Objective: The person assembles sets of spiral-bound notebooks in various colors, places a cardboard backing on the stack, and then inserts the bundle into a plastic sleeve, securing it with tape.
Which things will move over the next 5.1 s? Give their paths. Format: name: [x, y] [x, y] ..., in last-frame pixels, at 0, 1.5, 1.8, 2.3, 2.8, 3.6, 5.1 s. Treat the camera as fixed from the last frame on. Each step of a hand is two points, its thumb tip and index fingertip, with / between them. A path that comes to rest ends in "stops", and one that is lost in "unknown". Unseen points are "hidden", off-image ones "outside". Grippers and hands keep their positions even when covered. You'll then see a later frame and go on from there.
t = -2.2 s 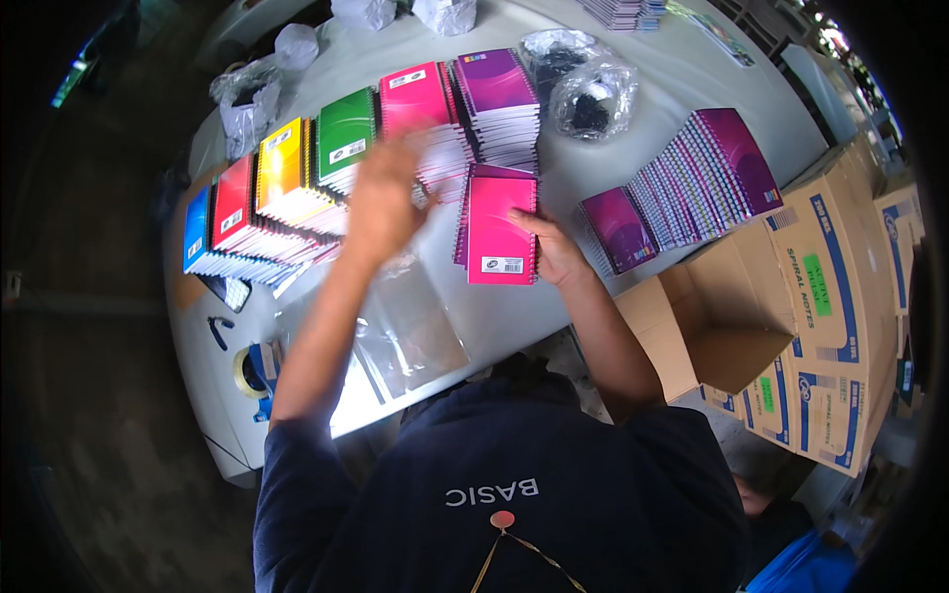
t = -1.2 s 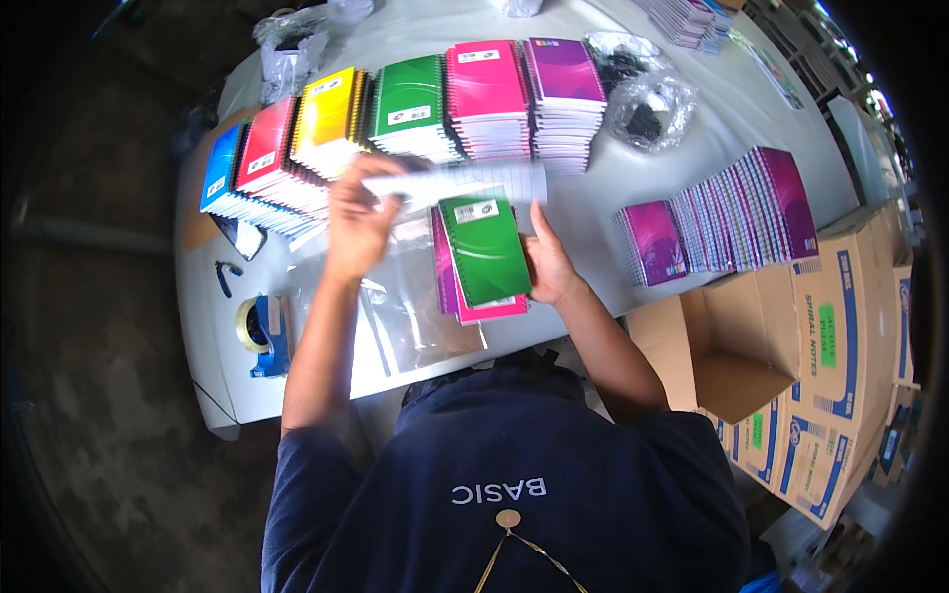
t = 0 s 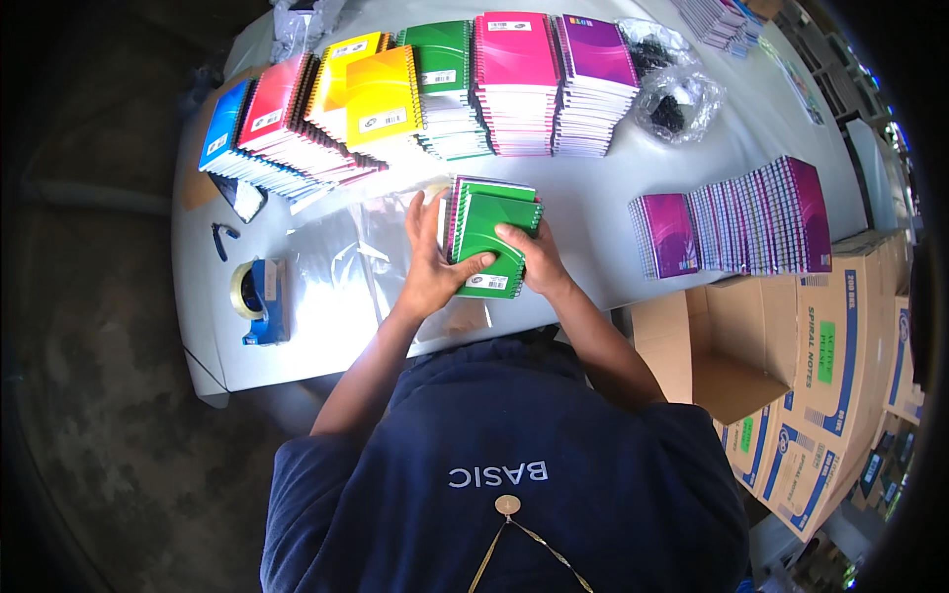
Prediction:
stack of assorted spiral notebooks: [491, 237] [504, 248] [509, 227] [479, 265] [487, 254] [376, 299] [394, 287]
green spiral notebook: [495, 246] [501, 279] [499, 283] hidden hidden hidden hidden
yellow spiral notebook: [383, 96] [522, 252] [479, 198] hidden hidden hidden hidden
yellow spiral notebook: [344, 62] [503, 195] [512, 225] [482, 206] [483, 196] [382, 263] hidden
red spiral notebook: [276, 99] [276, 99] [281, 84] [484, 265] [492, 255] [411, 327] hidden
red spiral notebook: hidden hidden hidden [273, 102] [291, 127] [366, 330] hidden
left hand: [485, 254]/[445, 195] [475, 244]/[490, 211] [322, 138]/[308, 93] [408, 234]/[436, 222] [267, 176]/[262, 163] [361, 319]/[328, 263] [404, 310]/[385, 270]
right hand: [500, 229]/[493, 209] [538, 200]/[499, 198] [515, 228]/[502, 211] [502, 223]/[468, 227] [505, 212]/[470, 218] [379, 311]/[373, 250] [386, 319]/[401, 265]

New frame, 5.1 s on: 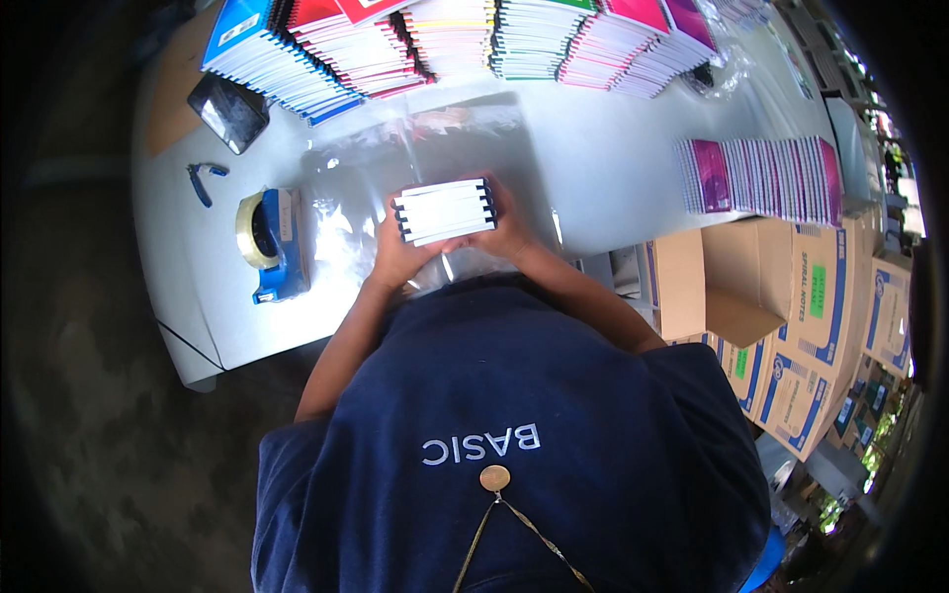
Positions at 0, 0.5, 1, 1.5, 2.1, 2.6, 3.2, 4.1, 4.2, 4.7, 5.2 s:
stack of assorted spiral notebooks: [445, 212] [465, 161] [455, 207] [437, 228] [429, 220] [416, 201] [420, 193] [428, 201] stops
red spiral notebook: hidden [469, 163] [486, 193] hidden hidden hidden hidden hidden hidden hidden hidden
blue spiral notebook: [240, 24] [240, 24] [446, 209] [438, 214] [430, 219] [418, 200] [420, 193] [428, 201] stops
left hand: [453, 239]/[426, 195] [348, 101]/[319, 76] [382, 192]/[388, 174] [432, 253]/[411, 203] [427, 233]/[401, 217] [410, 216]/[405, 222] [406, 197]/[408, 208] [363, 228]/[335, 213] [369, 230]/[344, 212] [375, 233]/[366, 234] [402, 215]/[394, 226]
right hand: [442, 248]/[457, 186] [475, 174]/[456, 134] [479, 169]/[435, 182] [438, 252]/[443, 188] [448, 230]/[447, 220] [439, 215]/[446, 211] [434, 198]/[449, 211] [505, 188]/[518, 164] [498, 192]/[507, 174] [507, 188]/[518, 169] [488, 189]/[505, 195]

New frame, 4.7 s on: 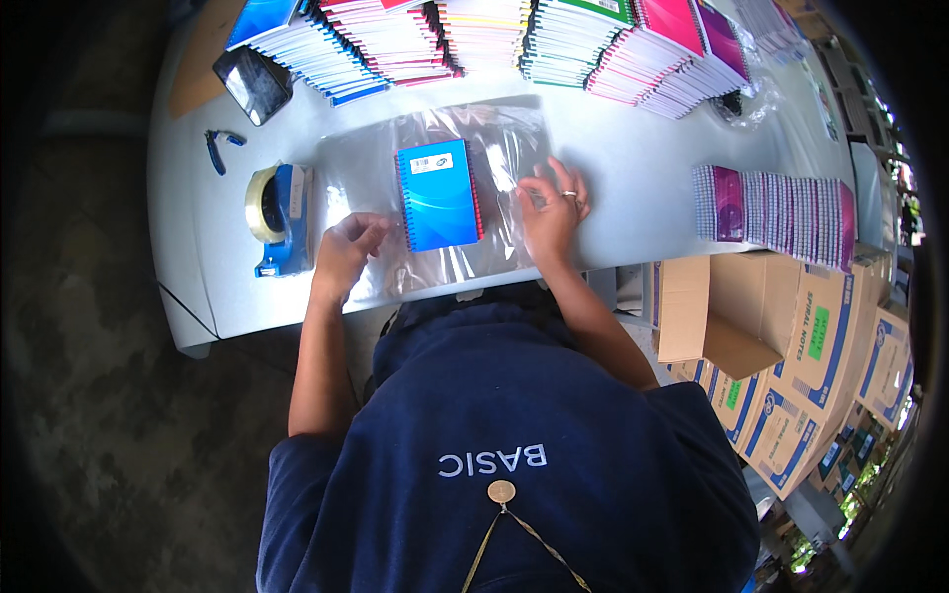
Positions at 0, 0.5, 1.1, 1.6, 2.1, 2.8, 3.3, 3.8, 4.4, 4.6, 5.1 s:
stack of assorted spiral notebooks: [439, 196] [439, 196] [441, 199] [437, 195] [433, 199] [430, 198] [431, 198] [432, 197] [444, 198] [435, 167] [430, 157]
clear plastic wrapping sheet: [442, 196] [449, 194] [438, 193] [436, 187] [424, 195] [409, 207] [412, 205] [414, 203] [439, 204] [426, 177] [429, 164]
blue tape dispenser: [280, 218] [280, 218] [280, 218] [280, 218] [280, 218] [275, 197] [276, 185] stops
left hand: [385, 219]/[376, 220] [414, 205]/[404, 215] [451, 203]/[427, 147] [412, 175]/[402, 132] [434, 204]/[418, 154] [300, 232]/[261, 227] [275, 204]/[286, 211] [305, 189]/[313, 189] [420, 185]/[397, 154] [420, 178]/[384, 137] [356, 157]/[319, 108]
right hand: [523, 191]/[535, 173] [503, 189]/[520, 197] [442, 207]/[445, 200] [436, 204]/[451, 206] [428, 210]/[437, 209] [441, 210]/[422, 167] unknown

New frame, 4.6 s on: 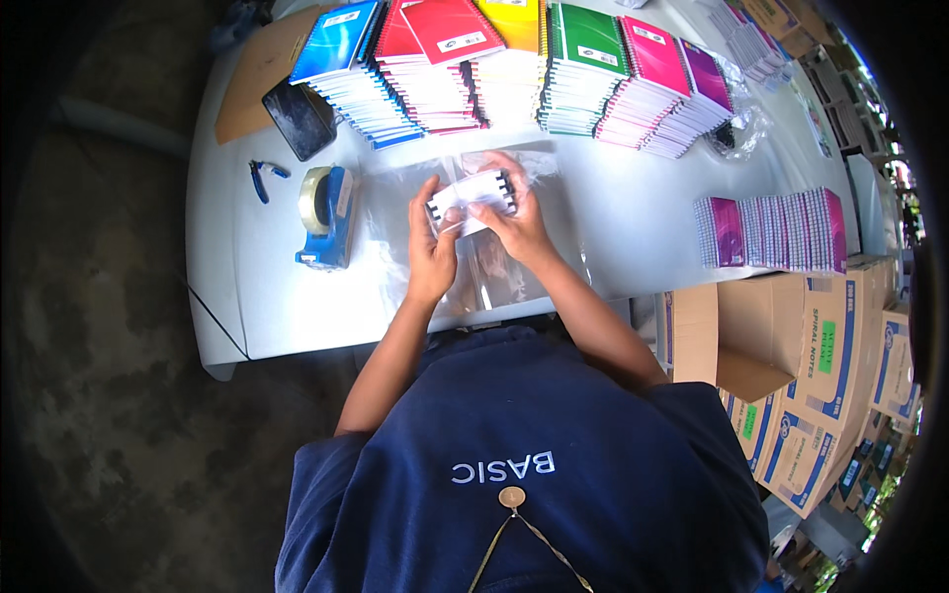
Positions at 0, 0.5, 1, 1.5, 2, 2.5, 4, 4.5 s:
stack of assorted spiral notebooks: [472, 203] [464, 196] [462, 192] [466, 194] [463, 188] [470, 192] [479, 195] [487, 188]
clear plastic wrapping sheet: [472, 203] [464, 196] [462, 192] [466, 189] [463, 188] [470, 192] [479, 195] [487, 188]
left hand: [456, 215]/[425, 178] [406, 190]/[371, 148] [482, 221]/[453, 184] [448, 154]/[443, 136] [451, 229]/[468, 215] [314, 242]/[322, 253] [463, 198]/[461, 185] [429, 190]/[419, 140]
right hand: [471, 208]/[490, 158] [469, 228]/[487, 158] [475, 188]/[494, 153] [472, 219]/[458, 197] [479, 214]/[474, 202] [485, 213]/[477, 214] [475, 207]/[468, 171] [509, 217]/[533, 143]

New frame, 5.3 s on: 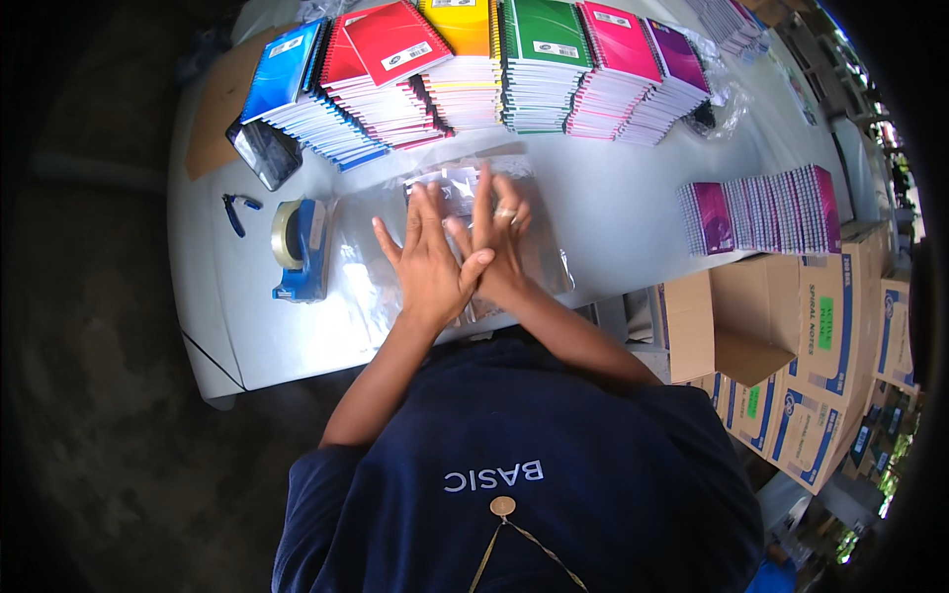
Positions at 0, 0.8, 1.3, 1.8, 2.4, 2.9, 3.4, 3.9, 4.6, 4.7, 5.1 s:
stack of assorted spiral notebooks: [445, 208] [443, 195] [448, 196] [448, 198] [438, 202] [550, 209] [715, 212] stops
stack of assorted spiral notebooks: hidden hidden hidden hidden hidden hidden hidden [694, 59] [650, 179] [642, 196] [634, 188]
clear plastic wrapping sheet: [445, 208] [443, 195] [448, 196] [448, 198] [438, 202] [550, 209] [715, 212] stops
pink spiral notebook: hidden hidden hidden hidden hidden hidden [731, 63] [731, 63] [738, 97] [747, 201] [666, 194]
pink spiral notebook: hidden hidden hidden hidden hidden hidden hidden hidden [684, 50] [684, 50] [665, 37]
left hand: [495, 251]/[421, 188] [445, 198]/[450, 187] [274, 273]/[283, 275] [280, 314]/[287, 322] [448, 222]/[448, 250] [492, 234]/[513, 181] [676, 185]/[715, 176] [681, 74]/[684, 62] [662, 99]/[669, 83] [666, 165]/[690, 161] [625, 69]/[630, 51]
right hand: [446, 220]/[487, 166] [458, 218]/[456, 193] [460, 211]/[464, 179] [461, 211]/[466, 181] [457, 229]/[440, 194] [586, 232]/[600, 163] [708, 267]/[729, 241] [726, 152]/[752, 132] [674, 176]/[647, 159] [682, 177]/[645, 163] [661, 184]/[629, 167]

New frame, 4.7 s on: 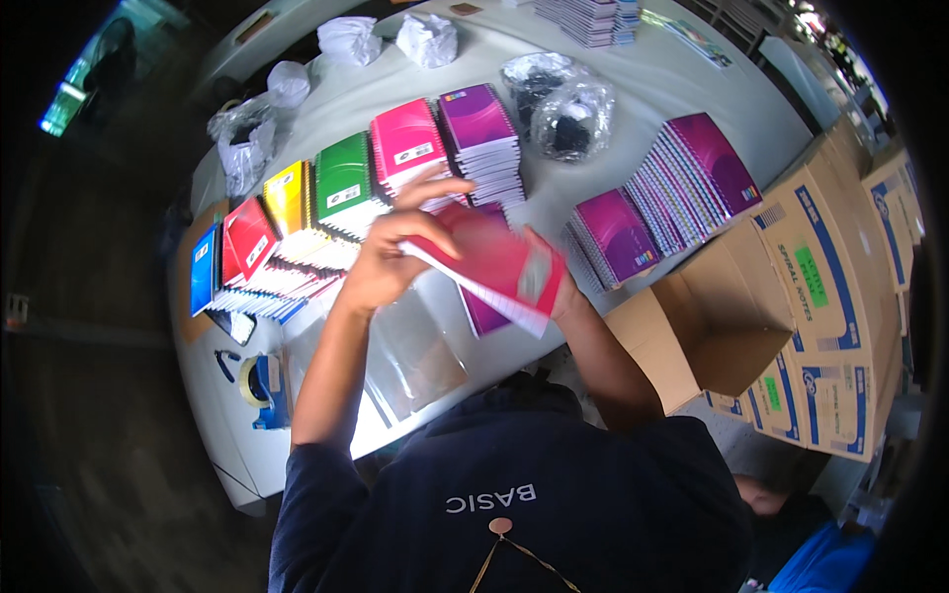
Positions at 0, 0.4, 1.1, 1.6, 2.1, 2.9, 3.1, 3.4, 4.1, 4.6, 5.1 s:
stack of assorted spiral notebooks: [489, 274] [481, 269] [473, 276] [458, 283] [458, 278] [442, 291] [440, 291] [444, 329] [436, 341] [380, 380] [358, 374]
pink spiral notebook: [489, 264] [483, 272] [490, 315] hidden hidden hidden hidden hidden hidden hidden hidden
pink spiral notebook: [408, 138] [404, 129] [469, 271] [419, 308] hidden hidden hidden hidden hidden hidden hidden
green spiral notebook: [342, 175] [342, 175] [360, 182] [461, 277] [481, 289] hidden hidden hidden hidden hidden hidden
yellow spiral notebook: [288, 199] [288, 199] [288, 199] [282, 195] [430, 261] [399, 300] [398, 294] hidden hidden hidden hidden
yellow spiral notebook: hidden hidden hidden hidden [286, 206] [445, 290] [440, 289] [464, 314] [469, 375] hidden hidden
red spiral notebook: [249, 237] [249, 237] [249, 237] [249, 237] [249, 237] [233, 241] [335, 220] [404, 355] [434, 333] hidden hidden
red spiral notebook: hidden hidden hidden hidden hidden hidden [237, 244] [237, 244] [346, 307] [374, 375] [370, 401]
left hand: [447, 255]/[457, 243] [420, 166]/[420, 145] [376, 231]/[377, 211] [302, 223]/[296, 204] [421, 303]/[417, 294] [264, 260]/[252, 239] [320, 297]/[319, 271] [361, 327]/[359, 322] [302, 325]/[302, 320] [325, 363]/[310, 346] [377, 406]/[340, 368]
right hand: [522, 235]/[487, 239] [503, 254]/[475, 249] [491, 256]/[476, 245] [467, 274]/[452, 262] [480, 250]/[452, 252] [461, 275]/[442, 263] [465, 266]/[441, 262] [471, 271]/[429, 286] [463, 282]/[427, 300] [382, 348]/[366, 350] [365, 398]/[363, 340]

